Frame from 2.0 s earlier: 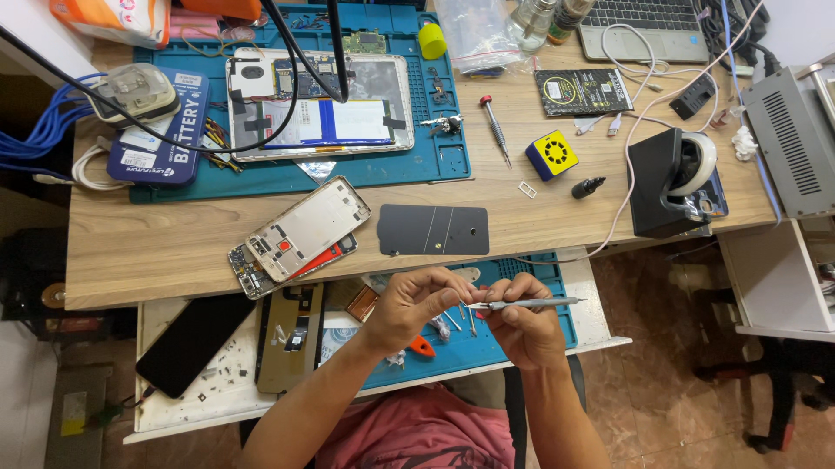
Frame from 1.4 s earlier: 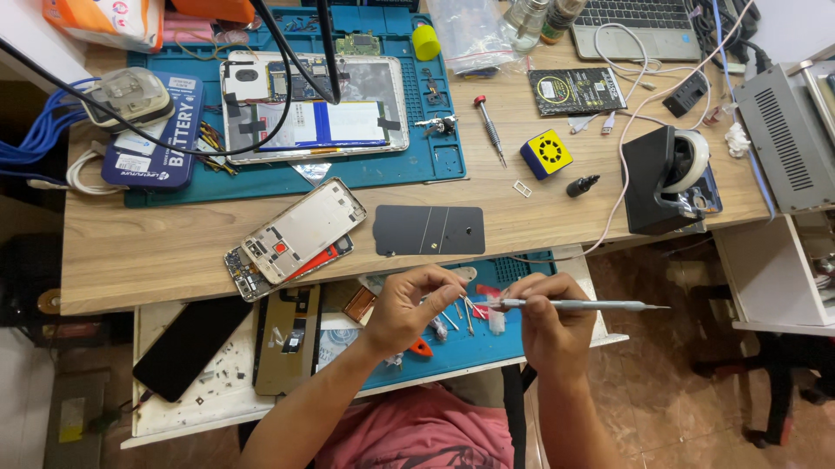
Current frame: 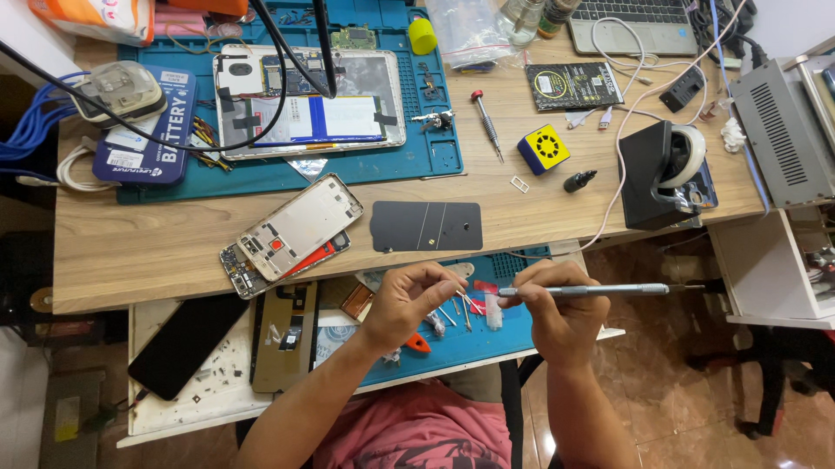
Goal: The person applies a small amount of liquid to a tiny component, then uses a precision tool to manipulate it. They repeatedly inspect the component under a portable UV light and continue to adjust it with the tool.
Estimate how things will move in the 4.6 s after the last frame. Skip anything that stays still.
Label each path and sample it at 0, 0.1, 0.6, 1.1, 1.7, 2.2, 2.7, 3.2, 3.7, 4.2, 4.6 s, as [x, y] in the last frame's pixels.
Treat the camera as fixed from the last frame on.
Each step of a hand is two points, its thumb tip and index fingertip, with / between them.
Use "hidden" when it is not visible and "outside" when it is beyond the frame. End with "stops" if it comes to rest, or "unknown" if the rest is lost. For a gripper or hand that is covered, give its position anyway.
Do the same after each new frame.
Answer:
silver precision knife tool: [590, 289] [580, 283] [535, 276] [534, 277] [532, 278] [530, 277] [531, 276] [531, 276] [533, 276] [564, 286] [547, 320]
tiny metallic phone component: [467, 290] [466, 292] [465, 300] [464, 301] [463, 301] [463, 301] [462, 300] [462, 300] [464, 301] [461, 286] [456, 269]
right hand: [520, 284]/[525, 299] [523, 277]/[519, 293] [517, 275]/[509, 283] [518, 279]/[508, 282] [513, 279]/[506, 283] [510, 279]/[506, 284] [509, 280]/[505, 283] [507, 277]/[506, 283] [508, 278]/[510, 285] [548, 281]/[543, 287] [506, 303]/[504, 310]

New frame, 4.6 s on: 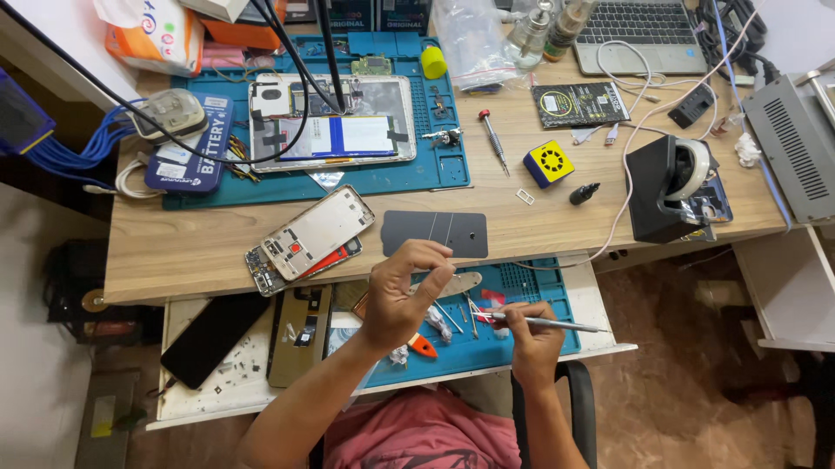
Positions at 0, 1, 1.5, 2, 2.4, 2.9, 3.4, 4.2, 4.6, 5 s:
silver precision knife tool: [548, 323] [520, 338] [521, 339] [535, 319] [475, 320] [471, 325] stops
blue and yellow UV lamp: [548, 164] [548, 164] [548, 164] [548, 164] [548, 164] [546, 161] [495, 213] [438, 249] stops
tiny metallic phone component: [454, 266] [527, 117] [543, 117] [445, 221] [419, 233] [426, 247] [431, 253] hidden hidden hidden
left hand: [447, 272]/[447, 276] [502, 124]/[501, 129] [512, 125]/[510, 131] [433, 222]/[438, 221] [411, 233]/[416, 234] [419, 246]/[424, 248] [424, 252]/[429, 254] [426, 258]/[426, 265] stops
right hand: [511, 309]/[509, 315] [480, 325]/[482, 324] [481, 325]/[481, 324] [499, 316]/[517, 325] [483, 335]/[495, 325] [540, 177]/[557, 142] [490, 244]/[484, 195] [450, 259]/[414, 220] stops

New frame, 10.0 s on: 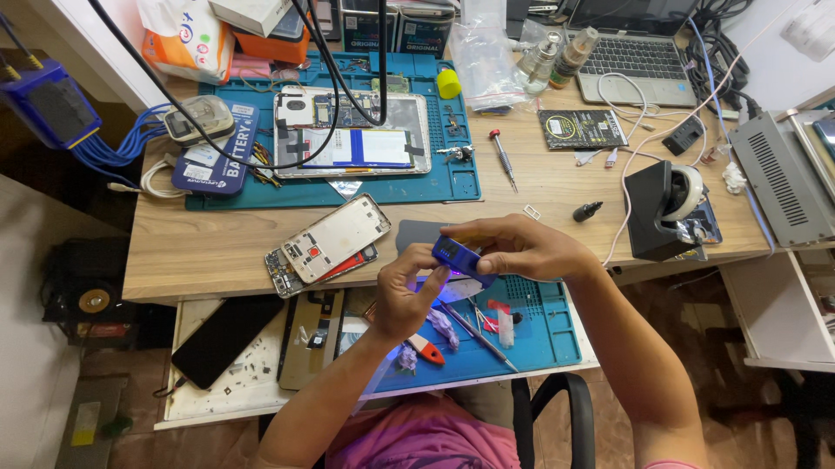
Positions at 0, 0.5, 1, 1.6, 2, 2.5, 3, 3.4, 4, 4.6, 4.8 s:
blue and yellow UV lamp: [462, 258] [461, 259] [460, 259] [459, 258] [459, 259] [461, 261] [475, 265] [544, 164] [554, 173] stops
left hand: [449, 265]/[446, 276] [447, 266]/[446, 275] [447, 265]/[446, 274] [446, 265]/[446, 273] [446, 266]/[446, 274] [448, 268]/[448, 275] [451, 271]/[454, 276] [449, 268]/[454, 271] [456, 272]/[457, 276] [460, 279]/[462, 282] [461, 279]/[463, 283]
right hand: [478, 266]/[442, 232] [477, 269]/[442, 233] [475, 269]/[442, 233] [476, 268]/[442, 232] [474, 271]/[441, 232] [473, 282]/[442, 240] [476, 275]/[458, 240] [533, 173]/[550, 145] [464, 284]/[467, 266] [468, 283]/[462, 283] [466, 282]/[465, 284]

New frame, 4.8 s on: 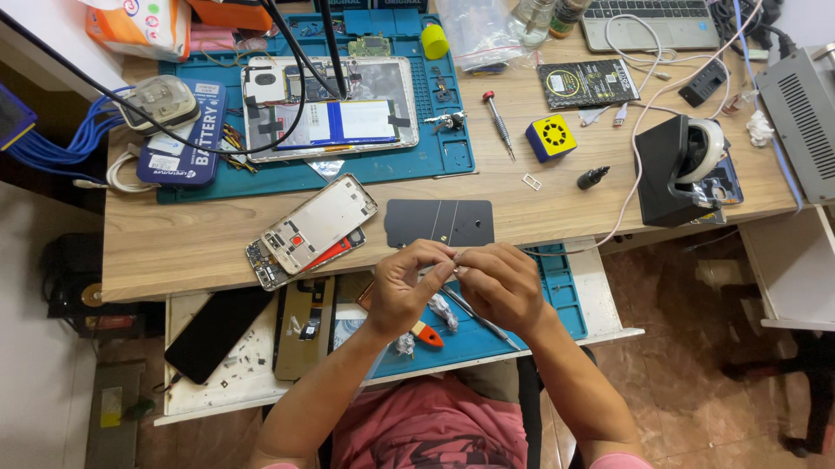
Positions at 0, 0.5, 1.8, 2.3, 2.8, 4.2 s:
silver precision knife tool: [483, 320] [483, 320] [483, 320] [483, 320] [483, 320] [531, 289]
left hand: [450, 265]/[453, 268] [453, 266]/[456, 271] [468, 291]/[472, 261] [451, 262]/[449, 255] [454, 263]/[455, 259] [453, 256]/[457, 254]
right hand: [453, 271]/[452, 273] [452, 275]/[458, 277] [466, 278]/[470, 277] [461, 261]/[460, 252] [457, 265]/[458, 265] [510, 277]/[510, 258]

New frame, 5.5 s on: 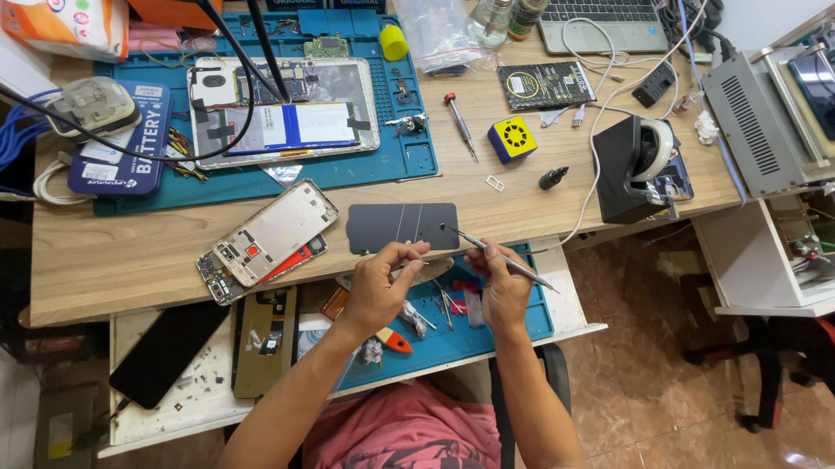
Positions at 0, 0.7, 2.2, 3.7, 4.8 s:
tiny metallic phone component: [425, 262] [426, 262] [425, 262] [425, 264] [436, 282]
left hand: [422, 263]/[423, 263] [421, 262]/[424, 264] [420, 262]/[423, 262] [416, 261]/[421, 259] [433, 279]/[438, 278]
right hand: [488, 248]/[482, 240] [488, 243]/[487, 237] [491, 241]/[486, 239] [510, 260]/[500, 248] [483, 276]/[476, 264]

